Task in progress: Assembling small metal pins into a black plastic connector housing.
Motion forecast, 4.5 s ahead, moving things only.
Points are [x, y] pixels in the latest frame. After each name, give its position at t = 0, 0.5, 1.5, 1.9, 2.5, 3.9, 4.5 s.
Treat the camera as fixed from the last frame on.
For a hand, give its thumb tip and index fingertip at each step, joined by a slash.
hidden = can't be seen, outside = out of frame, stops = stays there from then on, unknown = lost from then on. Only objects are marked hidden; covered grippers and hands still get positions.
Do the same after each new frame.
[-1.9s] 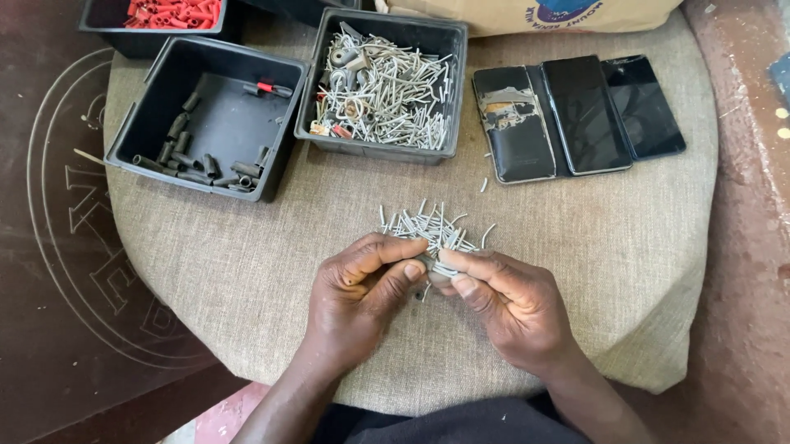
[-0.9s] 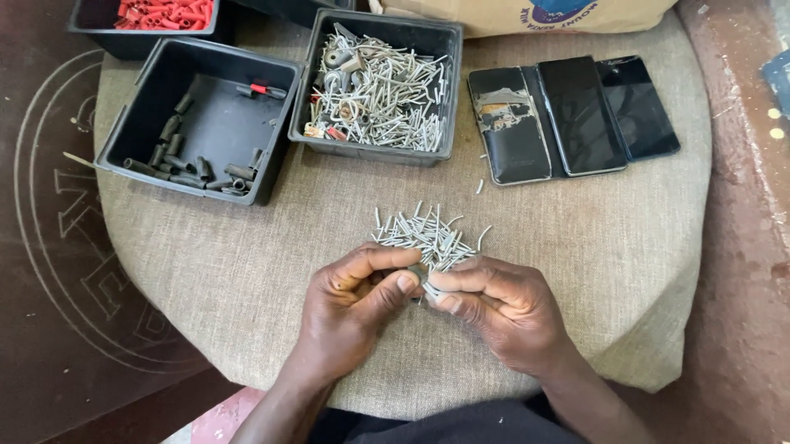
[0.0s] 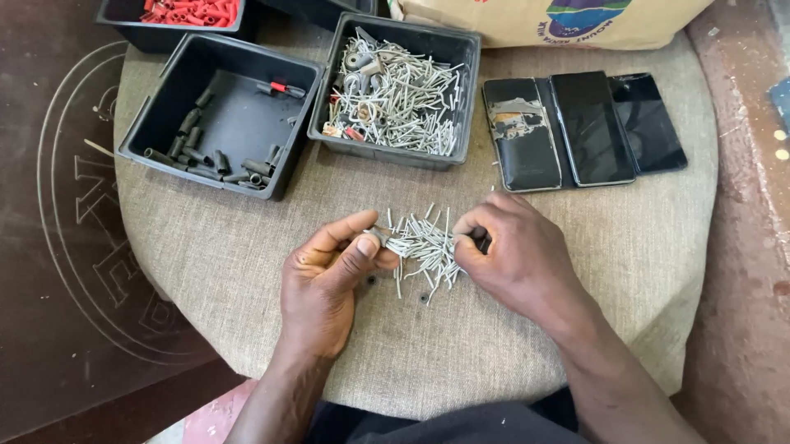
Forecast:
black plastic connector sleeve: [374, 236] [381, 238] [385, 245] [398, 252] [388, 240] [391, 246] [395, 245]
left hand: [372, 245]/[372, 213] [377, 244]/[377, 220] [378, 249]/[382, 228] [391, 260]/[392, 240] [383, 249]/[382, 223] [384, 252]/[386, 231] [389, 253]/[390, 231]
right hand: [463, 240]/[464, 250] [446, 261]/[431, 243] [418, 268]/[419, 254] [422, 268]/[419, 250] [494, 276]/[484, 254] [470, 251]/[464, 241] [442, 264]/[437, 249]

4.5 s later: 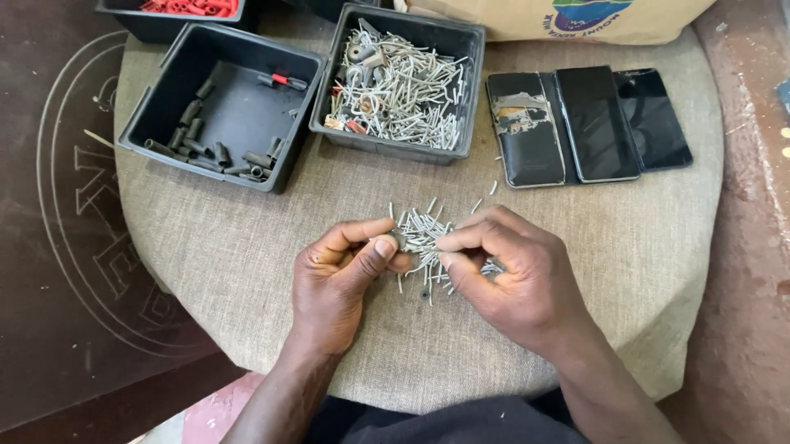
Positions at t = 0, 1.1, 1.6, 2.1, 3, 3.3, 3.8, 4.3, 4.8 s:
black plastic connector sleeve: [396, 239] [406, 252] [415, 265] [409, 257] [379, 234] [386, 237] [395, 241] [401, 248] [403, 251]
left hand: [391, 247]/[392, 225] [398, 260]/[399, 237] [407, 274]/[410, 254] [400, 267]/[401, 246] [371, 240]/[369, 221] [379, 242]/[377, 222] [390, 250]/[387, 229] [395, 257]/[396, 234] [397, 261]/[396, 239]
right hand: [443, 259]/[438, 243] [437, 270]/[426, 248] [439, 280]/[427, 265] [427, 272]/[419, 255] [476, 238]/[466, 228] [492, 246]/[487, 250] [453, 266]/[436, 242] [463, 254]/[440, 237] [455, 262]/[438, 246]

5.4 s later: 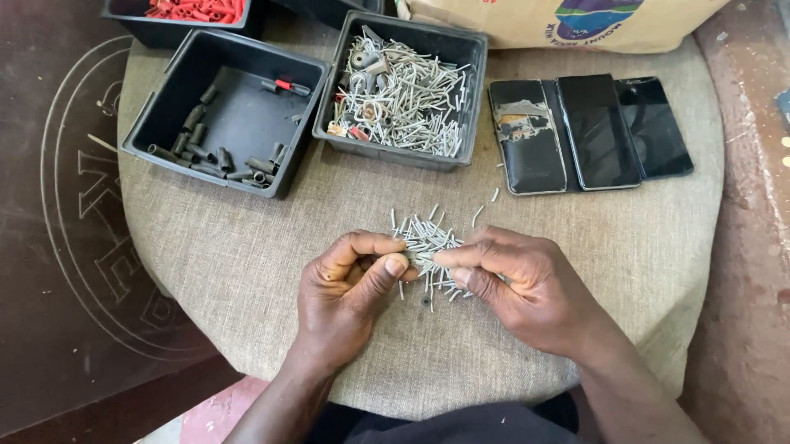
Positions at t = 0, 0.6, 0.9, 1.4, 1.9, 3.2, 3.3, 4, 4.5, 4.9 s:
long thin metal pin: hidden hidden hidden hidden hidden [463, 244] [463, 242] [439, 255] stops
left hand: [400, 267]/[402, 248] [406, 267]/[407, 251] [405, 268]/[410, 241] [400, 263]/[408, 248] [405, 269]/[413, 253] [402, 260]/[410, 249] [406, 261]/[414, 251] [390, 250]/[403, 238] stops
right hand: [455, 278]/[436, 255] [459, 286]/[440, 255] [462, 280]/[447, 257] [457, 275]/[439, 256] [459, 268]/[440, 253] [475, 249]/[471, 239] [482, 252]/[470, 233] [461, 254]/[458, 231] [468, 263]/[469, 248] [465, 263]/[465, 250]

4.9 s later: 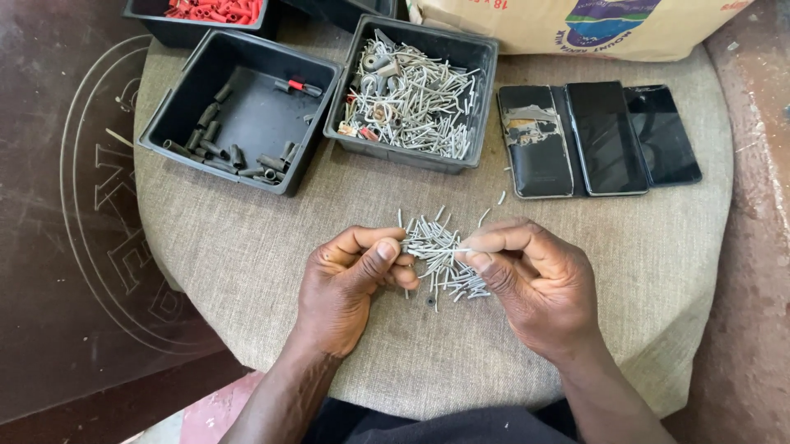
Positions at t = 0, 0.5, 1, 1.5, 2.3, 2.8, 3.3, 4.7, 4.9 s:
black plastic connector sleeve: [402, 247] [409, 250] [417, 252] [472, 226] hidden hidden hidden [528, 286] [526, 283]
left hand: [392, 246]/[401, 234] [402, 258]/[407, 240] [408, 259]/[413, 246] [392, 252]/[399, 222] [489, 297]/[495, 307] unknown
right hand: [470, 263]/[470, 250] [450, 262]/[451, 254] [429, 278]/[428, 241] [471, 232]/[470, 218] [585, 20]/[588, 20] [565, 96]/[555, 106] [551, 72]/[553, 57] [497, 287]/[494, 261] [493, 280]/[491, 271]

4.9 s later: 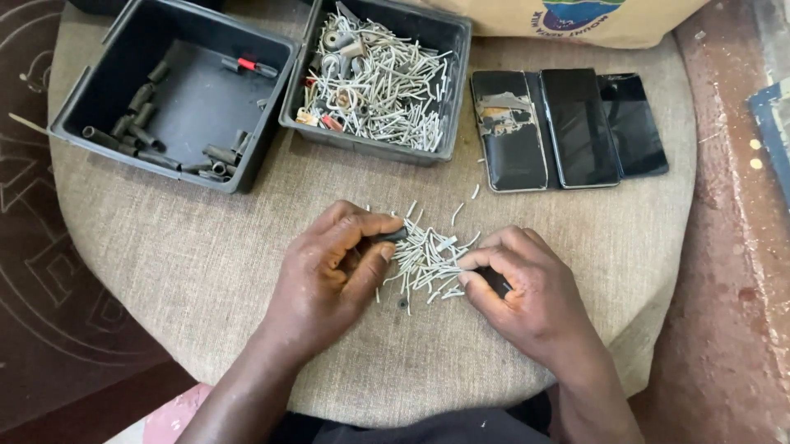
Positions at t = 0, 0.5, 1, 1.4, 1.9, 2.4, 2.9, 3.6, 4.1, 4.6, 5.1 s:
black plastic connector sleeve: [495, 280] [509, 266] [533, 282] [539, 281] [544, 279] [547, 278] [537, 287] hidden hidden hidden hidden
black plastic connector sleeve: [389, 234] [387, 252] [389, 272] hidden hidden hidden hidden hidden hidden hidden hidden
small bunch of metal pins: hidden [465, 261] [476, 265] [480, 260] [485, 257] [490, 255] [486, 270] [481, 281] [480, 278] [491, 265] [477, 252]
left hand: [391, 251]/[399, 223] [386, 263]/[396, 249] [416, 277]/[423, 287] [452, 289]/[439, 288] [455, 278]/[437, 282] [470, 275]/[450, 283] [476, 267]/[474, 267] [468, 279]/[491, 269] [469, 283]/[482, 266] [466, 276]/[477, 245] [459, 261]/[472, 241]
right hand: [463, 278]/[460, 269] [477, 266]/[472, 257] [492, 276]/[481, 254] [495, 270]/[488, 250] [501, 265]/[491, 249] [505, 262]/[496, 249] [501, 275]/[488, 263] [495, 289]/[490, 283] [489, 290]/[486, 265] [506, 275]/[502, 258] [488, 261]/[481, 236]

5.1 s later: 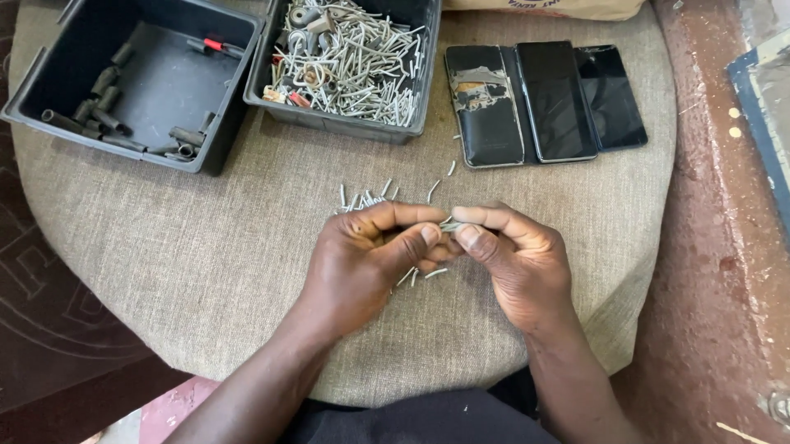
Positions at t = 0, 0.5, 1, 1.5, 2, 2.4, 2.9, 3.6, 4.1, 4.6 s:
small bunch of metal pins: [452, 226] [425, 172] [419, 166] [459, 148] [454, 155] [448, 163] [442, 168] [438, 170] [435, 170] [435, 181]
left hand: [433, 234]/[446, 215] [403, 163]/[414, 153] [408, 163]/[414, 153] [430, 225]/[430, 218] [430, 216]/[437, 221] [415, 174]/[435, 148] [432, 175]/[431, 157] [449, 192]/[444, 157] [426, 174]/[424, 156] [429, 199]/[430, 172]
right hand: [464, 235]/[458, 211] [440, 178]/[431, 155] [422, 175]/[422, 160] [467, 159]/[468, 144] [463, 164]/[464, 149] [456, 174]/[456, 154] [455, 173]/[451, 156] [450, 173]/[443, 162] [441, 182]/[433, 160] [445, 189]/[442, 177]

